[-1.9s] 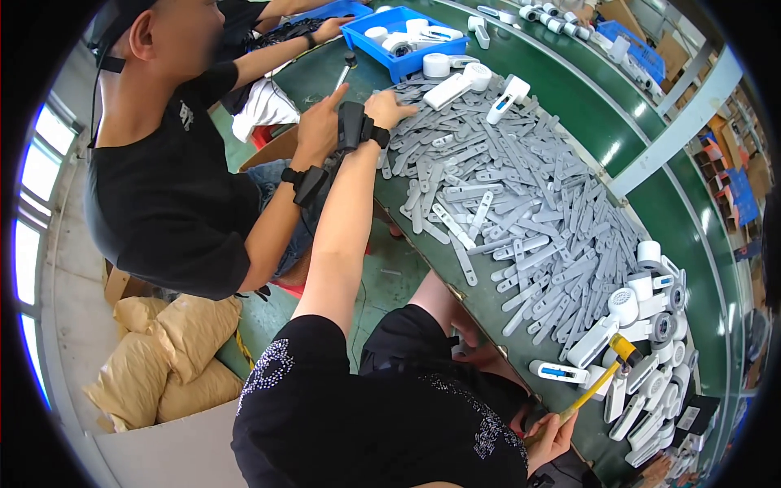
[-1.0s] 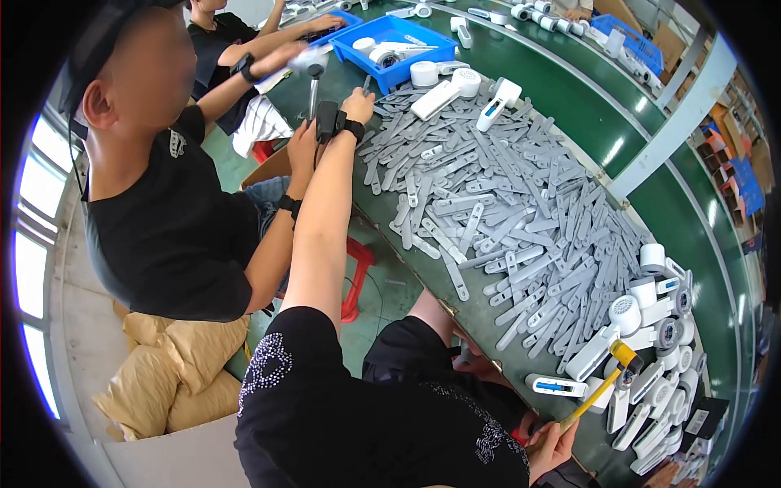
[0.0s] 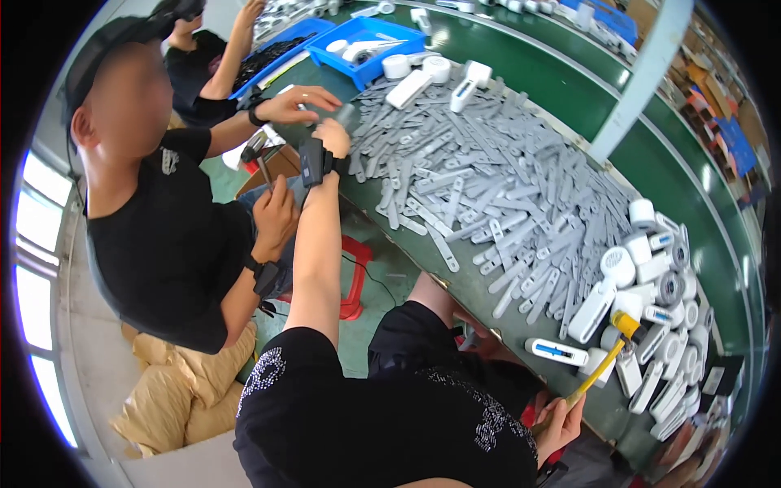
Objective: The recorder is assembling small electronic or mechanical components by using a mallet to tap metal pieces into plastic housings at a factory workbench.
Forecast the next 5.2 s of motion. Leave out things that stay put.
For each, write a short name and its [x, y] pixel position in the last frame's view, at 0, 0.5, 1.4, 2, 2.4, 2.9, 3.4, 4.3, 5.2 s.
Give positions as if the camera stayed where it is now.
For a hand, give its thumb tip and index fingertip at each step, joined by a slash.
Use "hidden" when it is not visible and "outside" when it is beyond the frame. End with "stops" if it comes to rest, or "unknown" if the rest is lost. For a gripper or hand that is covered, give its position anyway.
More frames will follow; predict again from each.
yellow mallet: [602, 367] [599, 382] [595, 401] [591, 409] [587, 404] [586, 405] [587, 407] [573, 394] [584, 393]
gray cover strip: [345, 116] [568, 276] [555, 307] [549, 308] [545, 305] [541, 303] [574, 340] [574, 345] [569, 348]
left hand: [346, 130]/[331, 128] [546, 281]/[544, 260] [535, 306]/[549, 290] [533, 319]/[549, 294] [527, 336]/[539, 315] [532, 311]/[540, 301] [564, 344]/[577, 325] [563, 348]/[573, 331] [564, 350]/[566, 344]
right hand: [562, 401]/[581, 384] [555, 415]/[578, 399] [552, 429]/[575, 413] [549, 436]/[573, 420] [544, 433]/[568, 417] [543, 434]/[567, 418] [543, 437]/[567, 420] [544, 433]/[568, 415] [557, 437]/[580, 418]

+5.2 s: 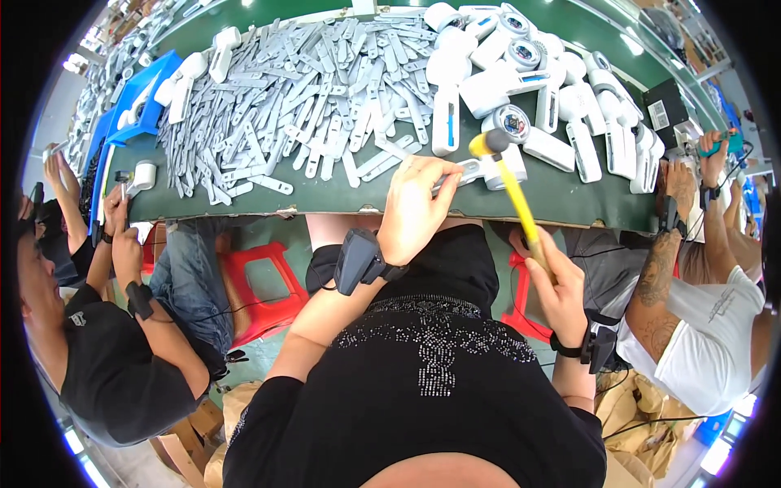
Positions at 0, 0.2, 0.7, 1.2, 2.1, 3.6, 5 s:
yellow mallet: [517, 201] [512, 204] [501, 217] [477, 222] [467, 228] [557, 175] [555, 205]
white handheld fan: [473, 171] [472, 170] [467, 175] [463, 178] [467, 181] outside outside
white handheld fan: [447, 101] [447, 101] [447, 101] [447, 101] [447, 101] [447, 101] [448, 138]
gray cover strip: [461, 173] [458, 172] [443, 180] [454, 176] [461, 176] outside hidden
left hand: [456, 178]/[454, 171] [454, 180]/[448, 167] [445, 192]/[435, 174] [436, 198]/[410, 148] [436, 196]/[418, 153] outside [409, 143]/[426, 132]
right hand: [530, 262]/[537, 228] [528, 262]/[533, 227] [522, 278]/[531, 242] [506, 282]/[511, 245] [493, 285]/[495, 249] [539, 220]/[549, 192] [528, 268]/[541, 236]

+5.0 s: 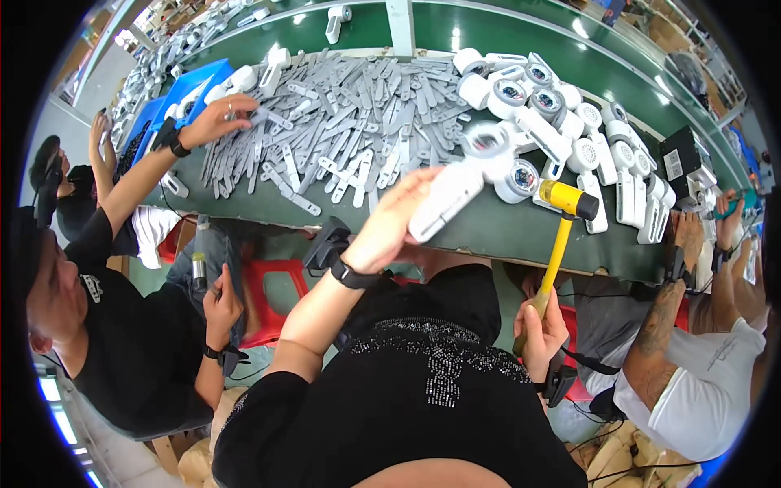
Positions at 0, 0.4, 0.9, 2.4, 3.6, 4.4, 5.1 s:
yellow mallet: [558, 250] [543, 249] [531, 231] [538, 245] [514, 242] [517, 232] [534, 247]
white handheld fan: [461, 181] [470, 209] stops
gray cover strip: hidden [421, 190] [428, 196] [460, 193] [451, 206] stops
left hand: [427, 182]/[444, 173] [445, 221]/[450, 215] [423, 203]/[421, 191] [461, 207]/[460, 171] [461, 212]/[457, 193] [462, 211]/[456, 202] [452, 224]/[442, 206]
right hand: [527, 308]/[542, 279] [516, 305]/[531, 274] [509, 291]/[521, 259] [515, 304]/[527, 273] [521, 295]/[528, 263] [534, 288]/[538, 255] [522, 308]/[530, 273]

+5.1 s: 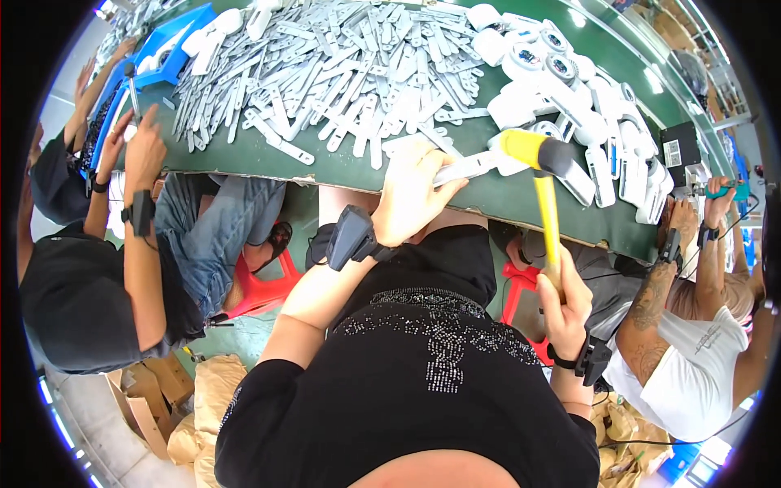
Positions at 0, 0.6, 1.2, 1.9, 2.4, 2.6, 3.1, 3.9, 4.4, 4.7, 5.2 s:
yellow mallet: [548, 213] [479, 215] [511, 221] [525, 222] [535, 207] [545, 195] [549, 196] [545, 233] [547, 227] [544, 230] [561, 228]
white handheld fan: [481, 165] [482, 161] [471, 168] [477, 173] [503, 185] [503, 185] [503, 185] [512, 187] [506, 185] stops
gray cover strip: [461, 168] [465, 164] [444, 174] [456, 177] [453, 147] [453, 147] hidden hidden hidden hidden hidden
gray cover strip: hidden hidden hidden hidden hidden hidden [438, 131] [509, 179] [498, 177] [496, 176] [487, 177]
left hand: [461, 182]/[452, 162] [444, 190]/[432, 171] [444, 189]/[434, 171] [450, 188]/[443, 170] [437, 166]/[446, 156] [436, 148]/[441, 133] [434, 112]/[448, 102] [503, 178]/[509, 171] [497, 177]/[507, 166] [498, 179]/[497, 171] [480, 188]/[473, 163]
right hand: [532, 276]/[542, 240] [511, 277]/[515, 240] [516, 274]/[520, 241] [521, 280]/[533, 247] [520, 259]/[533, 231] [523, 249]/[535, 221] [526, 251]/[540, 222] [521, 286]/[537, 257] [531, 286]/[548, 259] [541, 286]/[557, 256] [545, 288]/[563, 257]

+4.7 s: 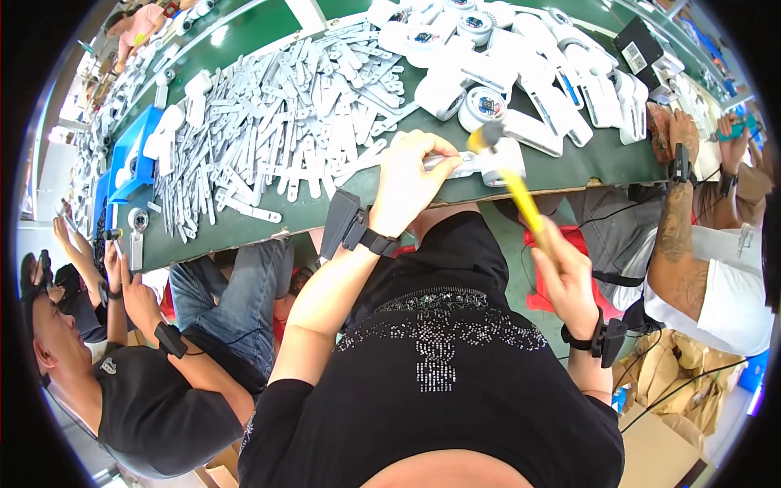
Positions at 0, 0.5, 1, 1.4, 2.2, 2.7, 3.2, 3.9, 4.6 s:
yellow mallet: [519, 195] [532, 187] [502, 198] [465, 203] [508, 192] [516, 198] [544, 142] [563, 135] [596, 128]
white handheld fan: [471, 163] [465, 167] [458, 163] [462, 158] [456, 163] [457, 166] [360, 136] [243, 28] [216, 33]
bunch of white handheld fans: hidden hidden hidden hidden hidden hidden [546, 130] [546, 130] [570, 149]
gray cover strip: [450, 162] [442, 167] [436, 169] [447, 159] [439, 164] [442, 167] [338, 155] [252, 31] hidden
left hand: [453, 164]/[449, 157] [438, 180]/[423, 159] [437, 182]/[424, 163] [432, 183]/[403, 138] [432, 184]/[402, 139] [434, 184]/[425, 147] [327, 170]/[317, 144] [255, 28]/[246, 33] [556, 136]/[556, 130]
right hand: [537, 253]/[542, 216] [538, 255]/[545, 217] [519, 263]/[520, 225] [501, 258]/[498, 220] [512, 258]/[514, 224] [526, 255]/[530, 221] [537, 207]/[544, 175] [552, 189]/[564, 163] [580, 168]/[584, 158]

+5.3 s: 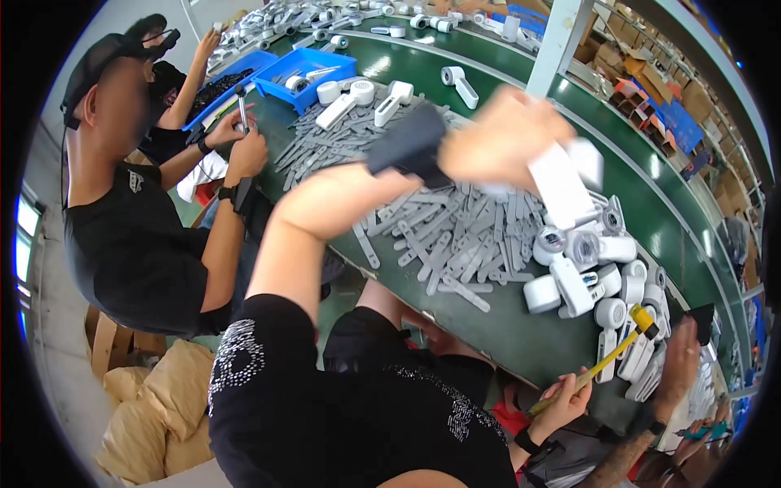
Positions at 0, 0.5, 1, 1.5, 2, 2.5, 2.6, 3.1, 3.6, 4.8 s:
yellow mallet: [614, 355] [597, 365] [600, 368] [599, 361] [578, 335] [563, 342] [562, 343] [564, 361] [565, 361] [544, 352]
bunch of white handheld fans: [565, 181] [299, 58] [293, 67] [286, 79] stops
white handheld fan: [563, 268] [563, 268] [563, 268] [563, 268] [546, 254] [542, 266] [533, 284] [511, 323] [507, 318] [516, 316]
left hand: [543, 187]/[554, 148] [323, 55]/[322, 46] [335, 51]/[334, 44] [404, 45]/[399, 42] [566, 325]/[573, 294] [533, 301]/[542, 283] [497, 321]/[512, 305] [463, 331]/[488, 320] [497, 271]/[498, 264] [496, 312]/[501, 307]
right hand: [573, 376]/[584, 366] [563, 379]/[576, 372] [558, 382]/[571, 374] [560, 374]/[572, 366] [541, 360]/[546, 349] [549, 344]/[546, 336] [551, 346]/[548, 338] [547, 368]/[543, 358] [537, 372]/[538, 363] [508, 382]/[523, 365]

